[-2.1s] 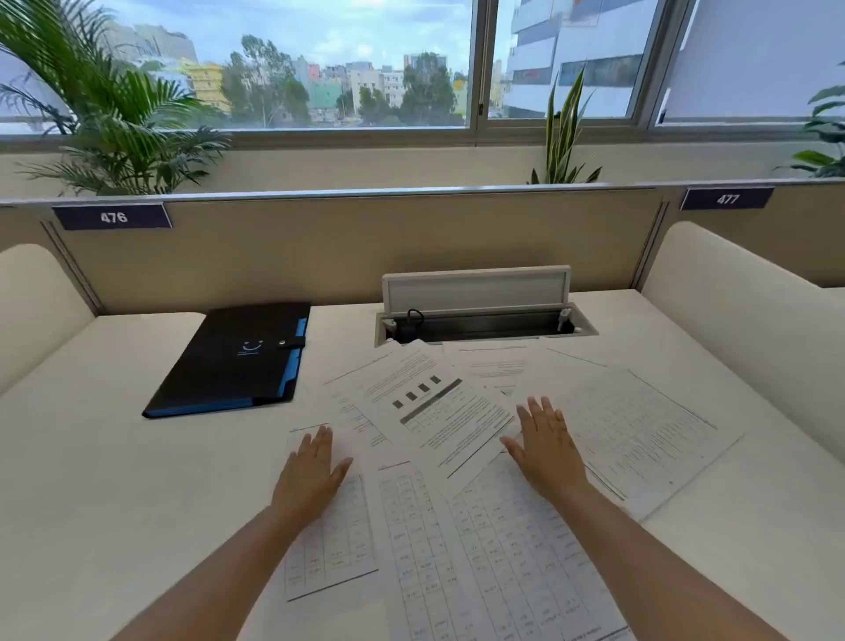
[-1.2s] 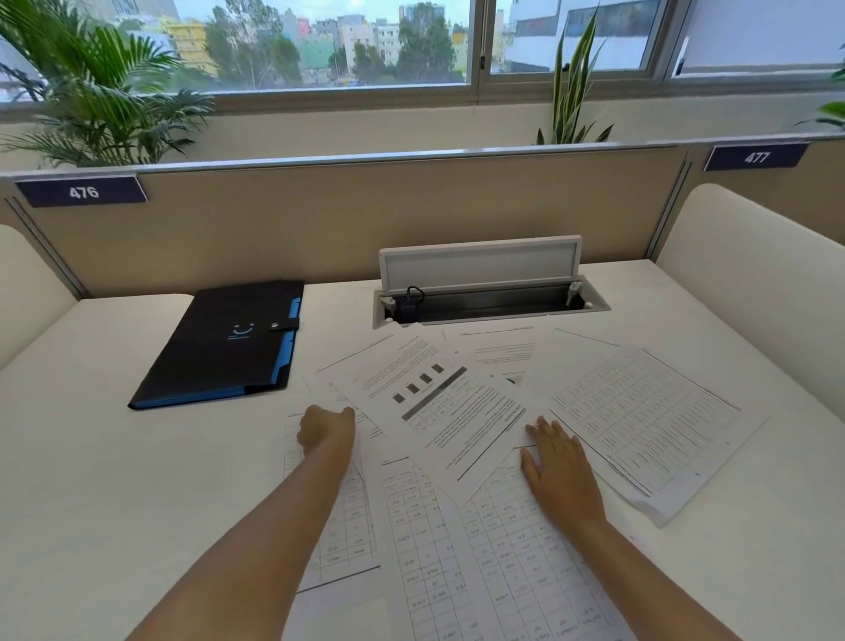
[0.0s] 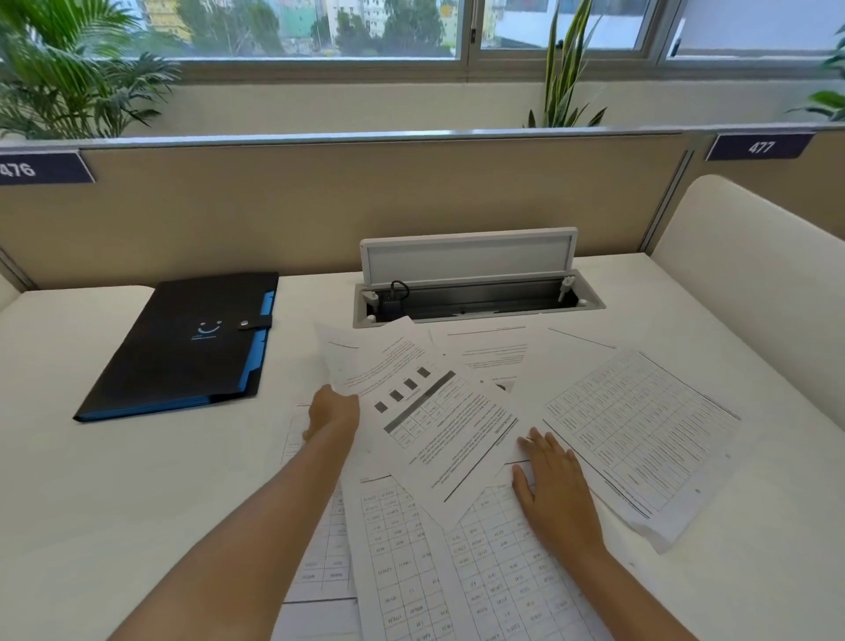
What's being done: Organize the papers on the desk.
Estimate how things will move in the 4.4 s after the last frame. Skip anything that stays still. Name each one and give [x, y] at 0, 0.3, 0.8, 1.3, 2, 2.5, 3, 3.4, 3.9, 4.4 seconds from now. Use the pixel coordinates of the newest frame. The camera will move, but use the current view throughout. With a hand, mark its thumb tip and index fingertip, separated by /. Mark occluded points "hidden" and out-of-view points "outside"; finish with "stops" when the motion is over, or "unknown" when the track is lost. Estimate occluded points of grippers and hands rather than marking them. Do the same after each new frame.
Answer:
printed sheets with bar chart: [420, 410] [389, 359] [398, 291] [438, 368] [353, 373] [253, 494] [280, 497] [267, 520] [252, 535] [252, 535]
printed sheets with tables: [469, 566] [469, 566] [469, 566] [469, 566] [469, 566] [489, 582] [524, 582] [544, 572] [553, 564] [488, 574]
left hand: [352, 393]/[343, 398] [330, 326]/[333, 333] [304, 266]/[326, 266] [374, 371]/[383, 366] [293, 413]/[291, 395] [186, 524]/[180, 512] [217, 521]/[204, 510] [234, 529]/[203, 490] [381, 542]/[381, 510] [403, 533]/[409, 505]
right hand: [517, 464]/[525, 429] [512, 463]/[534, 421] [464, 307]/[470, 287] [474, 391]/[482, 381] [451, 454]/[467, 410] [452, 494]/[458, 437] [392, 579]/[445, 473] [407, 617]/[470, 487] [452, 578]/[482, 497] [397, 615]/[402, 526]

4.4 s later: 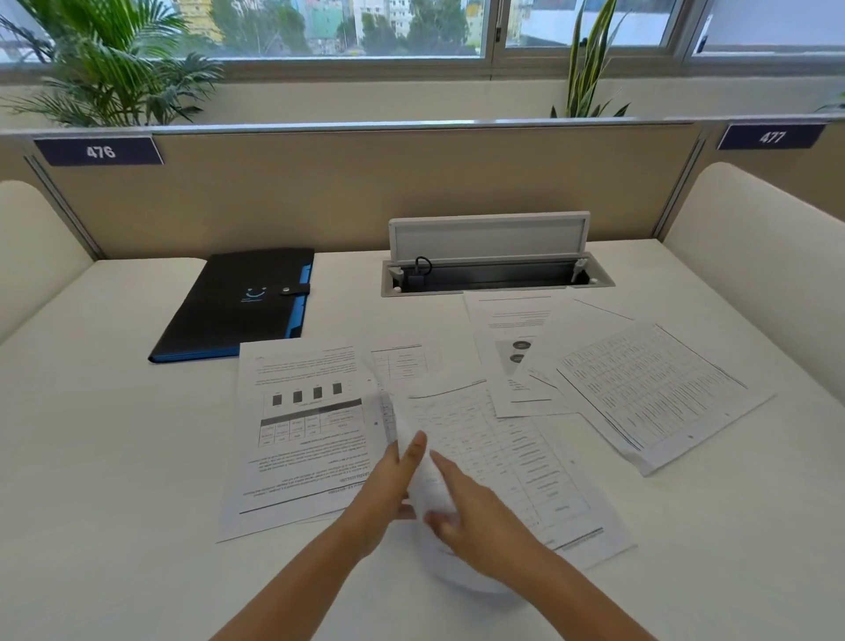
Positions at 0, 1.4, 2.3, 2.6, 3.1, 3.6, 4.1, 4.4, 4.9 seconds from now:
printed sheets with tables: [495, 469] [483, 471] [475, 486] [446, 464] [465, 347] [482, 362] [377, 374] [316, 421] [309, 436]
left hand: [427, 431]/[430, 427] [411, 452]/[420, 432] [414, 438]/[427, 428] [398, 429]/[410, 418] [398, 377]/[413, 360] [421, 411]/[421, 393] [314, 405]/[313, 395] [243, 439]/[225, 438] [261, 425]/[229, 446]
right hand: [420, 506]/[424, 441] [425, 474]/[463, 434] [423, 451]/[426, 462] [431, 447]/[431, 437] [527, 373]/[533, 361] [505, 420]/[515, 403] [438, 404]/[447, 380] [383, 439]/[387, 411] [358, 462]/[374, 419]

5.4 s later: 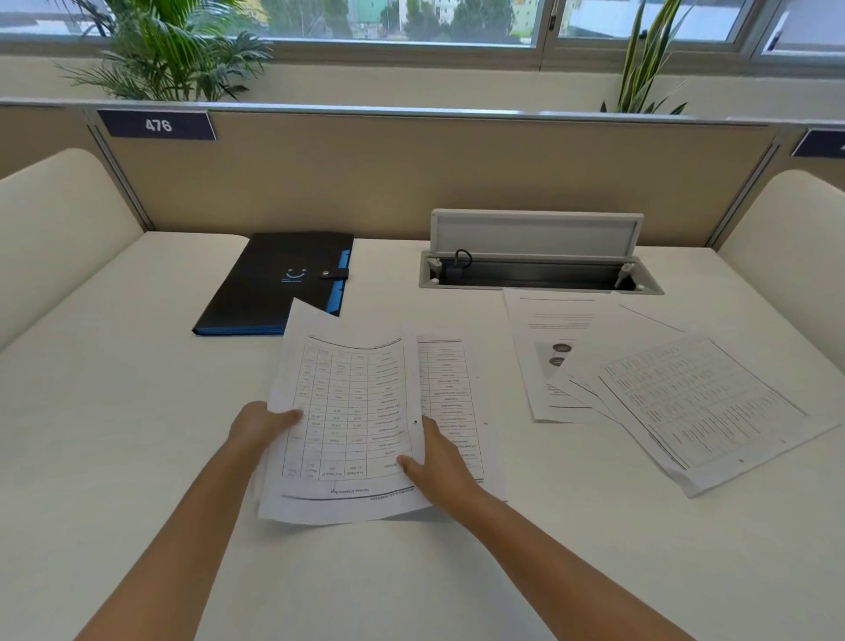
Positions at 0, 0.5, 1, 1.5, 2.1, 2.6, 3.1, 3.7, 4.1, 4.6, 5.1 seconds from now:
printed sheets with tables: [350, 416] [361, 379] [404, 319] [403, 340] [323, 435] [313, 428] stops
printed sheets with tables: [695, 404] [695, 404] [695, 404] [695, 404] [695, 404] [695, 404] [707, 398] [700, 398] [580, 362] [473, 432] [474, 430]
left hand: [301, 413]/[285, 419] [297, 375]/[299, 372] [351, 346]/[339, 318] [337, 350]/[333, 338] [260, 436]/[250, 431] [363, 427]/[352, 398] [388, 434]/[388, 416] [393, 429]/[395, 416] [413, 389]/[416, 397] [404, 395]/[420, 416] [415, 425]/[413, 410]
right hand: [398, 453]/[412, 412] [422, 412]/[444, 388] [461, 343]/[468, 324] [476, 361]/[488, 345] [532, 447]/[541, 416] [610, 388]/[632, 378] [579, 397]/[645, 382] [630, 407]/[648, 389] [594, 417]/[570, 373] [463, 533]/[457, 463] [535, 423]/[544, 404]

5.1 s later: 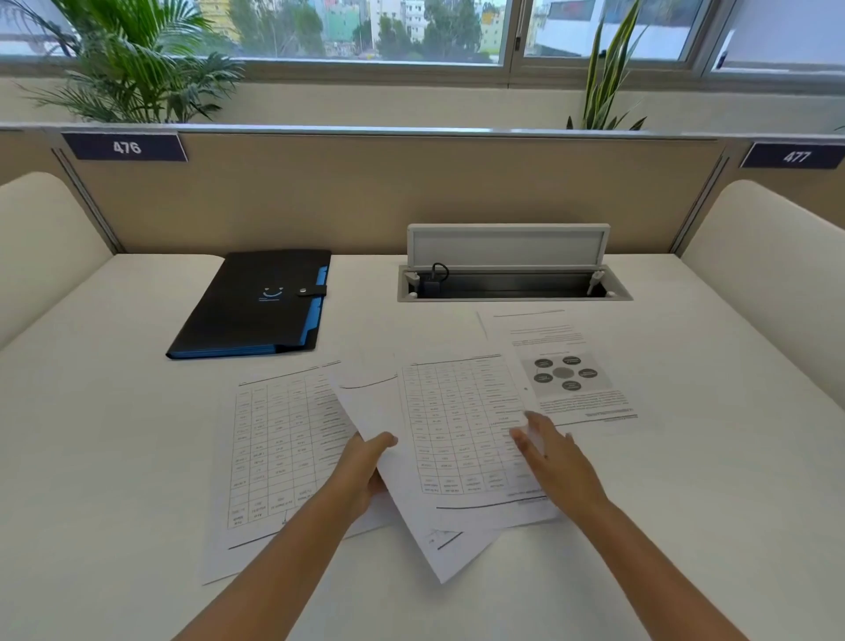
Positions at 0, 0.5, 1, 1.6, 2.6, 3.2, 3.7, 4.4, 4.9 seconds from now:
printed sheets with tables: [456, 443] [467, 446] [483, 378] [489, 382] [431, 371] [308, 471] [289, 449] [294, 453] [286, 455]
left hand: [396, 441]/[394, 425] [424, 449]/[405, 418] [415, 398]/[414, 376] [433, 378]/[433, 355] [370, 381]/[362, 375] [248, 473]/[228, 459] [222, 459]/[205, 440] [226, 463]/[213, 457] [423, 450]/[396, 398]
right hand: [514, 432]/[523, 413] [511, 432]/[516, 402] [543, 377]/[535, 366] [537, 388]/[538, 358] [491, 393]/[511, 359] [379, 453]/[378, 413] [364, 431]/[362, 404] [366, 448]/[375, 418] [496, 431]/[513, 394]

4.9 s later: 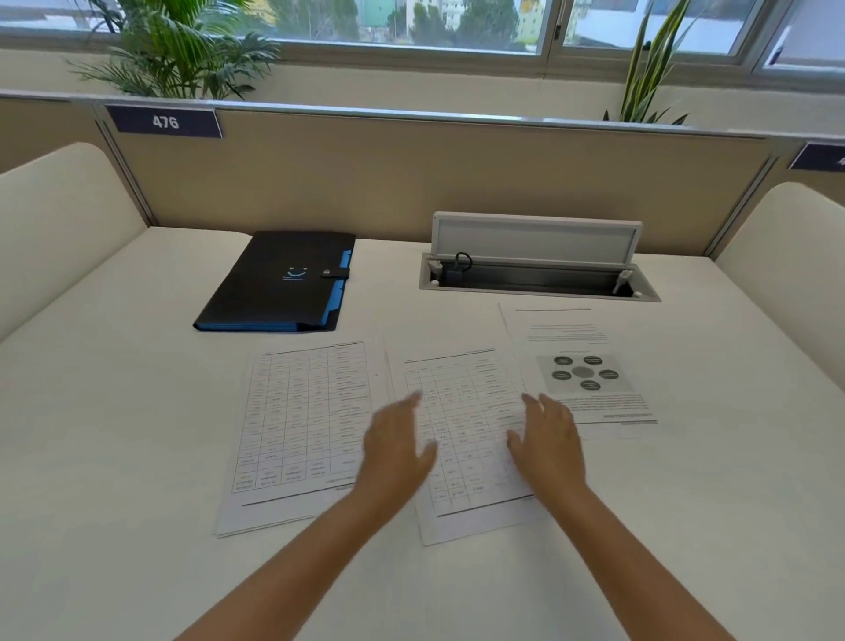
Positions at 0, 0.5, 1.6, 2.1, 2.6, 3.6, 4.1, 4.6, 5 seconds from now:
printed sheets with circle diagram: [581, 370] [586, 371] [502, 426] [495, 441] [491, 453] [532, 363] [534, 365] [528, 392] [524, 452]
printed sheet with a table: [473, 434] [495, 432] [445, 496] hidden hidden hidden hidden hidden hidden
left hand: [437, 435]/[414, 381] [474, 507]/[476, 443] [448, 414]/[427, 406] [457, 430]/[463, 423] [445, 429]/[426, 414] [487, 370]/[484, 343] [486, 365]/[481, 339] [476, 434]/[460, 427] [452, 443]/[420, 420]
right hand: [511, 422]/[531, 387] [570, 422]/[573, 405] [538, 454]/[562, 424] [542, 459]/[558, 429] [524, 444]/[569, 416] [603, 357]/[610, 335] [581, 369]/[586, 354] [566, 415]/[585, 399] [578, 474]/[584, 435]

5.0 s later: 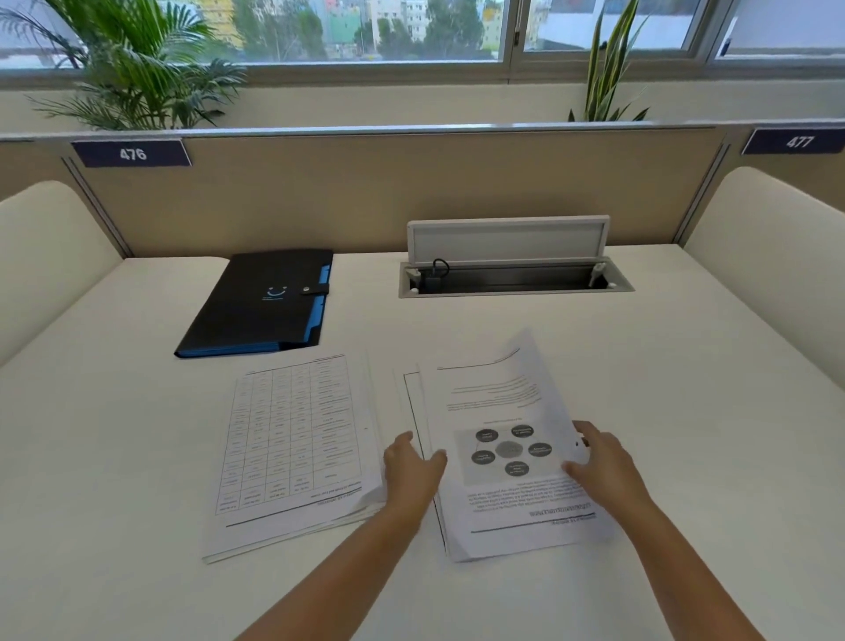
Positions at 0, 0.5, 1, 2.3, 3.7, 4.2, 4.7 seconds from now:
printed sheets with circle diagram: [508, 449] [497, 452] [493, 353] [341, 411] [363, 322] [410, 358] [426, 367]
left hand: [438, 447]/[406, 428] [442, 441]/[423, 436] [438, 357]/[429, 335] [280, 433]/[274, 430] [319, 374]/[307, 363] [361, 362]/[357, 343] [384, 379]/[379, 360]
right hand: [565, 466]/[568, 427] [545, 435]/[549, 434] [557, 376]/[561, 349] [393, 442]/[404, 402] [417, 398]/[430, 382] [449, 376]/[451, 352] [460, 390]/[462, 365]

